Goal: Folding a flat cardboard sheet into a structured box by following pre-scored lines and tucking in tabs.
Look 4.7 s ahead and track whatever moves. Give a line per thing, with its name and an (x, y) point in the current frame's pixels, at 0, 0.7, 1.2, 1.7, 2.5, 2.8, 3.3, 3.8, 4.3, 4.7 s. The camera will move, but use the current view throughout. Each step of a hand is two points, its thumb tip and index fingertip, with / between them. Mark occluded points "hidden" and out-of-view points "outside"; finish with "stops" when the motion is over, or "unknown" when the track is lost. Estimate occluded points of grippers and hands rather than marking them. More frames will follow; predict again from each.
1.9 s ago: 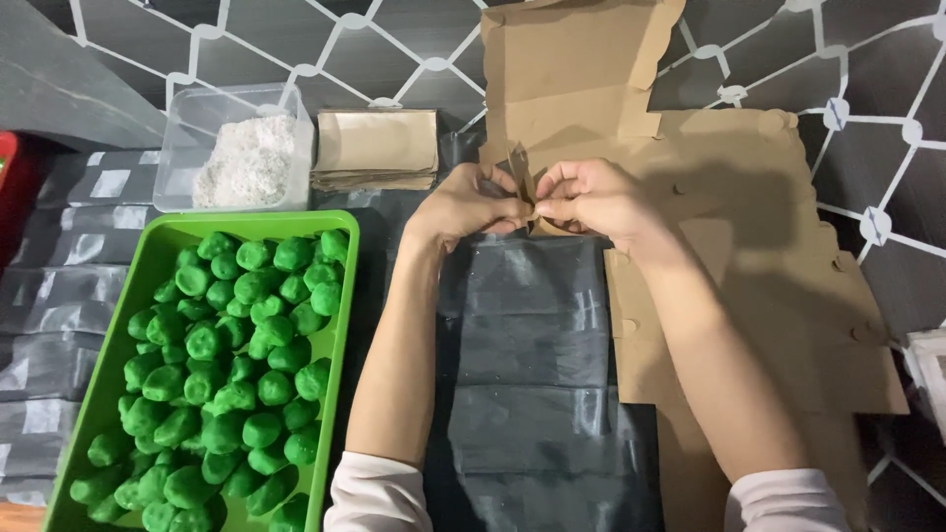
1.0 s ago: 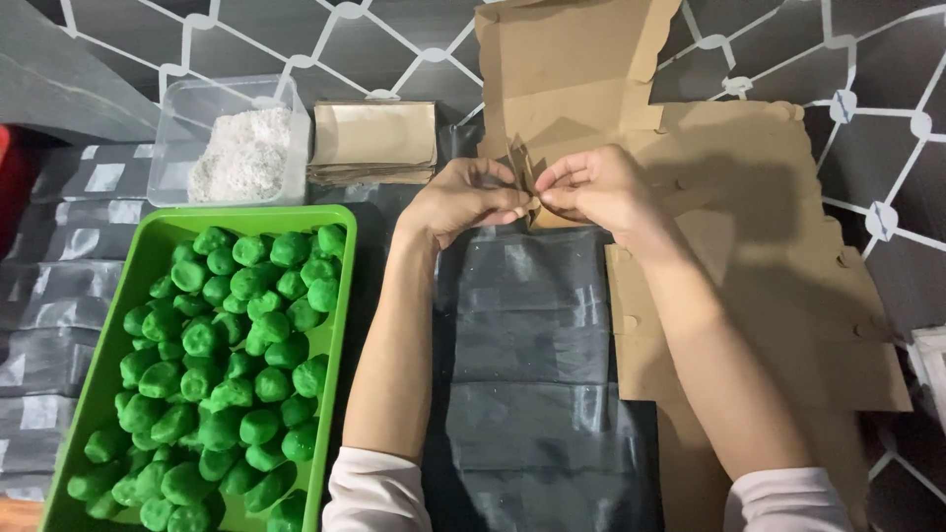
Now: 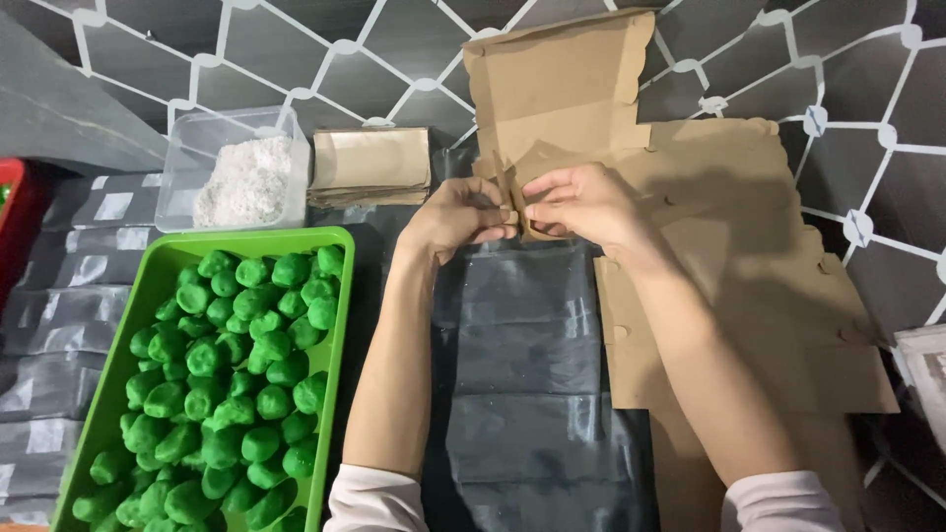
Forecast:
brown cardboard box with scalloped lid: (560, 136) (574, 139) (575, 141) (574, 140) (576, 137) (574, 138) (534, 154) (528, 153) (521, 157) (518, 168)
left hand: (511, 214)/(504, 204) (514, 216)/(498, 203) (521, 212)/(504, 204) (515, 220)/(506, 207) (503, 210)/(511, 197) (510, 198)/(517, 195) (453, 213)/(455, 201) (605, 239)/(611, 220) (578, 239)/(582, 210) (577, 241)/(577, 213)
right hand: (528, 216)/(526, 194) (526, 209)/(527, 188) (527, 207)/(528, 187) (522, 209)/(523, 190) (514, 215)/(518, 204) (521, 207)/(519, 198) (634, 183)/(634, 178) (635, 183)/(638, 186) (622, 197)/(606, 188) (607, 203)/(592, 184)

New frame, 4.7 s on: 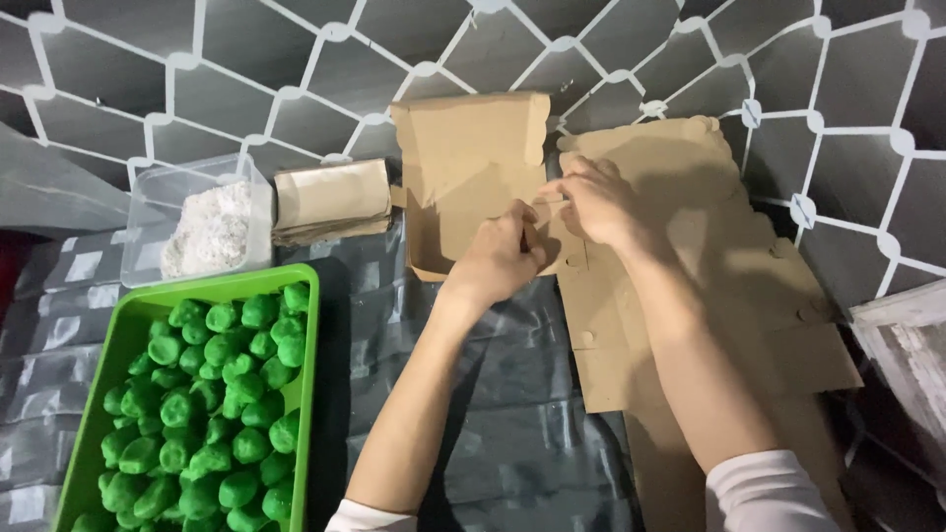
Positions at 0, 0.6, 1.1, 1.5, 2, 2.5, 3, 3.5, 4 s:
left hand: (535, 254)/(533, 227) (541, 256)/(530, 225) (541, 241)/(518, 218) (535, 232)/(508, 215) (523, 238)/(529, 224) (531, 248)/(543, 230) (529, 241)/(538, 221) (531, 242)/(542, 226) (530, 246)/(529, 226)
right hand: (564, 213)/(548, 196) (560, 208)/(536, 178) (560, 236)/(533, 215) (539, 241)/(534, 213) (532, 240)/(535, 213) (534, 239)/(538, 214) stops

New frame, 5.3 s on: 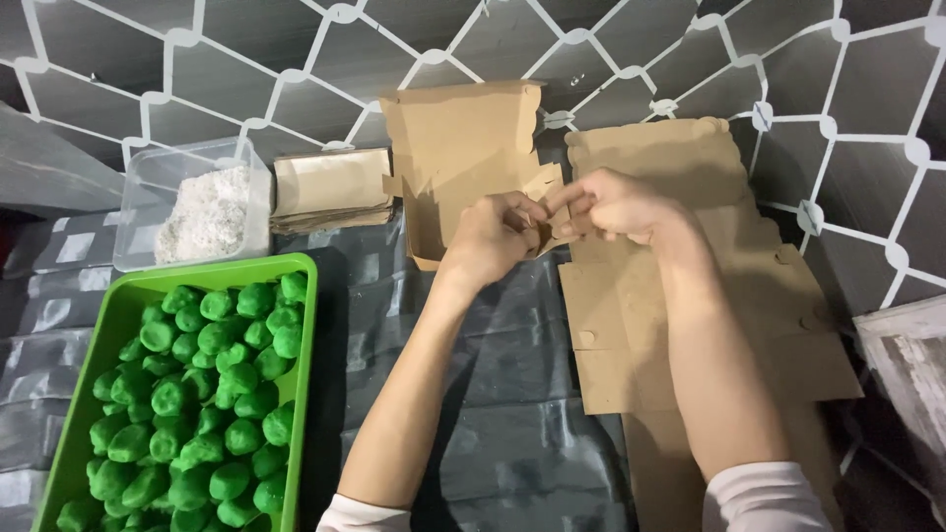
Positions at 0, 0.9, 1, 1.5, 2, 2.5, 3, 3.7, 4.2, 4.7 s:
right hand: (554, 236)/(543, 213) (561, 229)/(552, 221) (564, 227)/(553, 221) (548, 230)/(545, 217) (551, 232)/(546, 217) (545, 226)/(546, 215) (551, 222)/(544, 209) (556, 225)/(547, 200) (547, 225)/(551, 194) (536, 224)/(548, 183)

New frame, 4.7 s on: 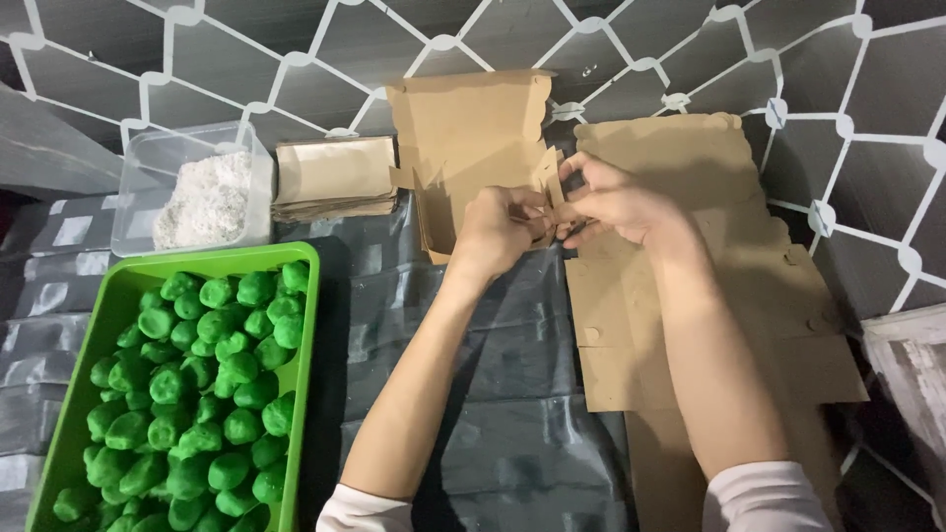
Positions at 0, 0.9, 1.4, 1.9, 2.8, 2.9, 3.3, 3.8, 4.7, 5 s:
left hand: (545, 228)/(544, 204) (548, 227)/(564, 212) (549, 224)/(549, 205) (556, 227)/(552, 206) (557, 224)/(556, 212) (555, 223)/(559, 213) (560, 220)/(568, 215) (553, 216)/(569, 204) (558, 228)/(564, 217) (576, 184)/(545, 213)
right hand: (544, 218)/(556, 177) (574, 221)/(563, 202) (575, 226)/(559, 210) (591, 217)/(565, 206) (567, 215)/(563, 205) (565, 217)/(563, 207) (584, 213)/(561, 203) (585, 211)/(561, 203) (586, 215)/(561, 188) (566, 224)/(555, 194)

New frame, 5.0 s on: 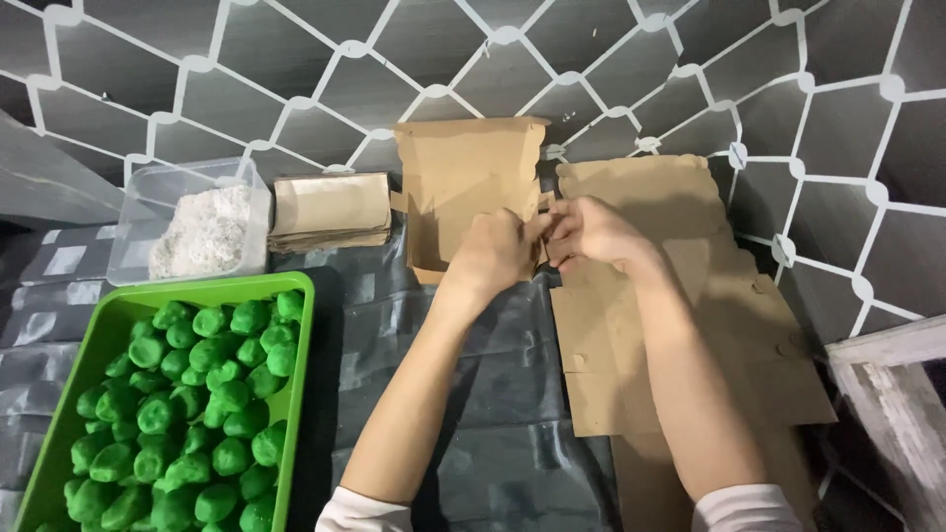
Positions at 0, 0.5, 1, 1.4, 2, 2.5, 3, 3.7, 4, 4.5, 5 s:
brown cardboard box with scalloped lid: (471, 201) (470, 210) (466, 231) (465, 231) (454, 222) (461, 224) (470, 230) (472, 231) (471, 235) stops
left hand: (558, 219)/(530, 245) (514, 272)/(510, 246) (506, 327)/(522, 267) (516, 304)/(519, 269) (518, 281)/(498, 251) (524, 251)/(524, 247) (528, 233)/(525, 247) (517, 250)/(527, 243) (519, 258)/(527, 247) (522, 251)/(527, 242) (522, 244)/(532, 252)
right hand: (550, 256)/(539, 227) (560, 219)/(554, 196) (545, 239)/(527, 208) (522, 235)/(511, 220) (520, 222)/(502, 212) (519, 234)/(512, 213) (532, 237)/(523, 222) (564, 244)/(539, 215) (558, 246)/(539, 218) (543, 254)/(540, 221) (538, 246)/(539, 222)

